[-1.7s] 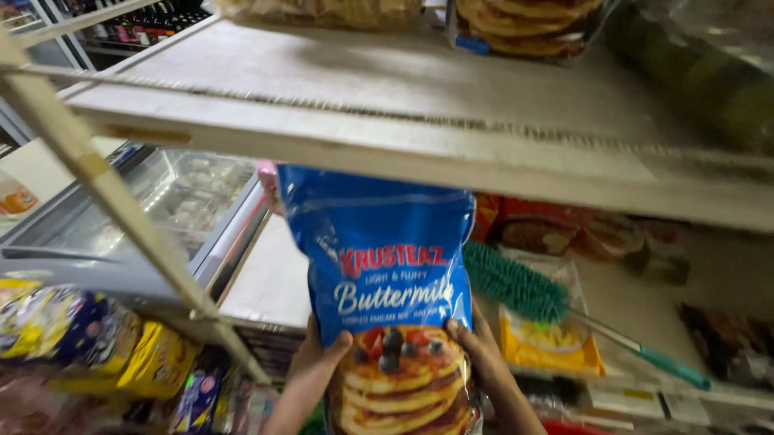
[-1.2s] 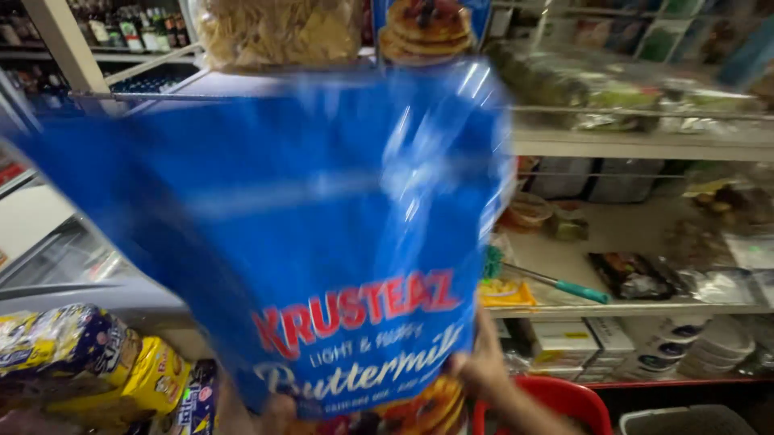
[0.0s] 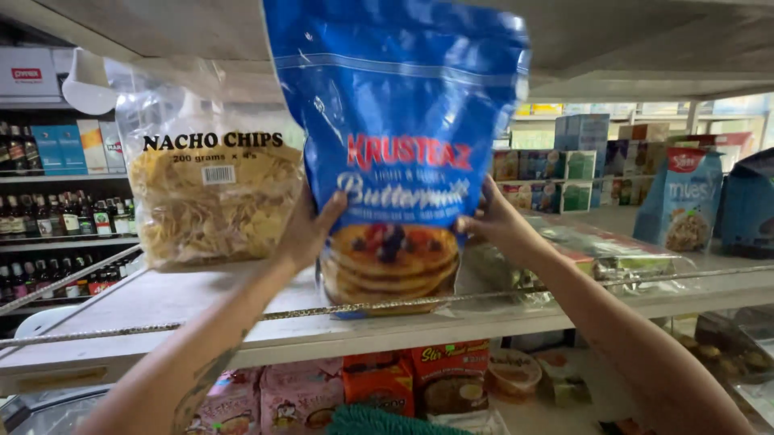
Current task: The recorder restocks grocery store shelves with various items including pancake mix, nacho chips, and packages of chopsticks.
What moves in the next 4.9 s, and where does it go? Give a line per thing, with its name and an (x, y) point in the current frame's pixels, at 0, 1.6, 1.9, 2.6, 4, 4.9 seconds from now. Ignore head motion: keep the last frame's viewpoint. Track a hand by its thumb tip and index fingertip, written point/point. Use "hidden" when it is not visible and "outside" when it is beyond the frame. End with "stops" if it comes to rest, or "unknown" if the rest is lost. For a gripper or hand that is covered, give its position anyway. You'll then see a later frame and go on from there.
blue Krusteaz pancake mix bag: (393, 163) (383, 172) (384, 171) hidden hidden (367, 253)
left hand: (341, 196)/(320, 161) (361, 244)/(321, 203) (361, 243)/(326, 205) (219, 361)/(221, 360) outside outside
right hand: (456, 226)/(465, 167) (417, 229)/(443, 185) (416, 228)/(446, 181) outside outside outside

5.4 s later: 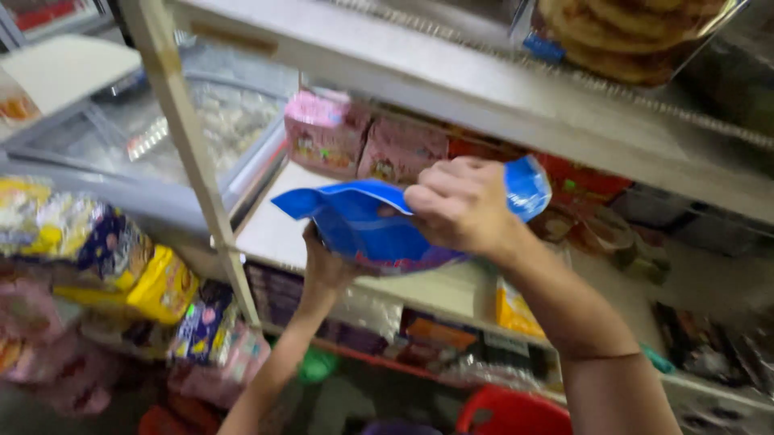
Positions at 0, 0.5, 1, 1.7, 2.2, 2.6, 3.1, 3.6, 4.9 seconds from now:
blue Krusteaz pancake mix bag with green sticker: (393, 227) (399, 197) (397, 192) (388, 194) (343, 265) (260, 288) outside outside outside
left hand: (381, 269)/(314, 214) (371, 231)/(335, 191) (385, 171)/(345, 138) (372, 194)/(347, 174) (301, 302)/(290, 296) unknown
right hand: (390, 209)/(427, 210) (442, 155)/(464, 125) (431, 208)/(460, 179) (430, 209)/(442, 190) (405, 288)/(421, 259) (414, 408)/(433, 286) outside outside outside

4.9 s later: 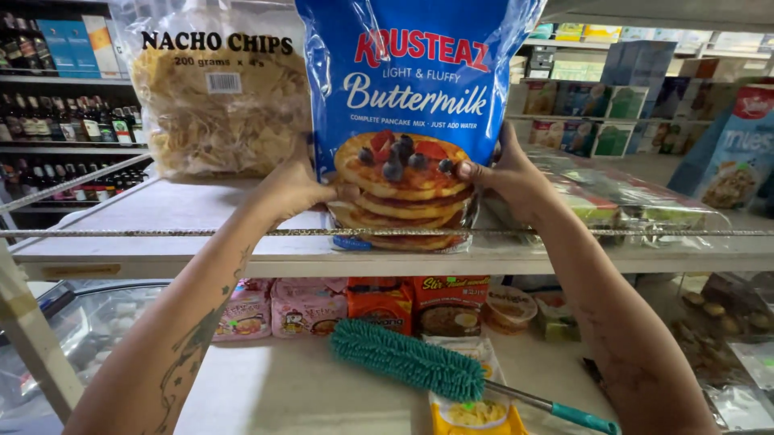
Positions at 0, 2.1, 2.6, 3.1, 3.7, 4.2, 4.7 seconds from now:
blue Krusteaz pancake mix bag with green sticker: (405, 115) (373, 201) stops
teal microfiber duster: (426, 366) (318, 368) (362, 391) stops
right hand: (462, 165)/(490, 118) (369, 385)/(367, 372) outside outside outside unknown

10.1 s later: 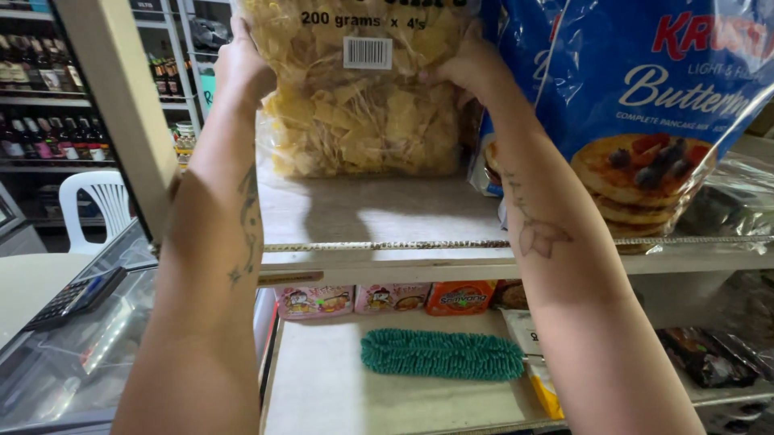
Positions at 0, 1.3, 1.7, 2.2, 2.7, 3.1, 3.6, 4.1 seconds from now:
clear bag of nacho chips: (360, 75) (361, 130) (111, 196) stops
left hand: (267, 78)/(238, 17) (319, 139)/(297, 106) outside unknown
right hand: (420, 76)/(470, 12) (392, 120)/(385, 63) outside outside unknown

